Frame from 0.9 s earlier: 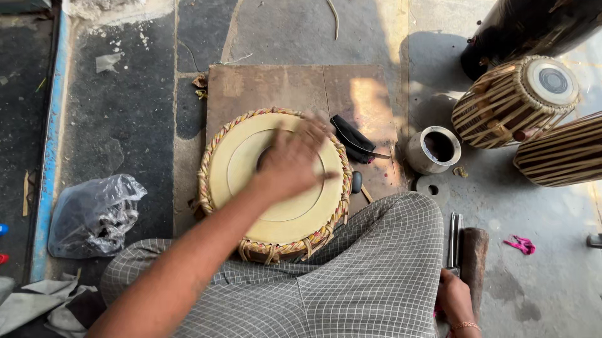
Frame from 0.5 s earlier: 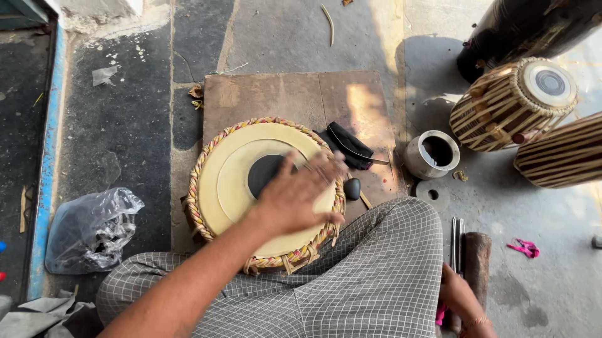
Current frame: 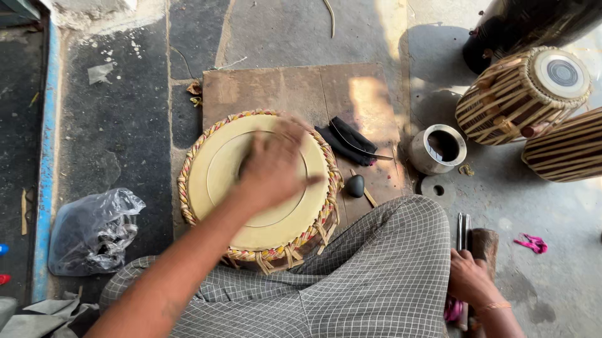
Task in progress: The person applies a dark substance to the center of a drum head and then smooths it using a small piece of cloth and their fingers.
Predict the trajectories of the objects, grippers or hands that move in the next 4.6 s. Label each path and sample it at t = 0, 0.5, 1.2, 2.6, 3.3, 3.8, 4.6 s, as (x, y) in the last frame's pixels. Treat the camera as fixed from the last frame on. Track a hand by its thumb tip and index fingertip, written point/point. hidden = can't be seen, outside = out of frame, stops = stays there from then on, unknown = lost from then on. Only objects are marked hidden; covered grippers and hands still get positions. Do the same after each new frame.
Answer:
tabla drum with cream head and multicolored braided rim: (260, 185) (263, 199) (274, 191) (288, 191) (282, 202) stops
smooth black polishing stone: (355, 186) (352, 191) (394, 174) hidden hidden hidden hidden
left hand: (326, 185)/(306, 134) (314, 203)/(294, 150) (309, 209)/(278, 152) (262, 141)/(267, 122) (260, 139)/(259, 127) (262, 144)/(264, 121) (261, 147)/(262, 126)
right hand: (434, 275)/(430, 265) (349, 188)/(348, 174) (387, 133)/(385, 143) (245, 231)/(247, 213) (263, 230)/(251, 211) (257, 245)/(244, 224) (241, 186)/(250, 167)

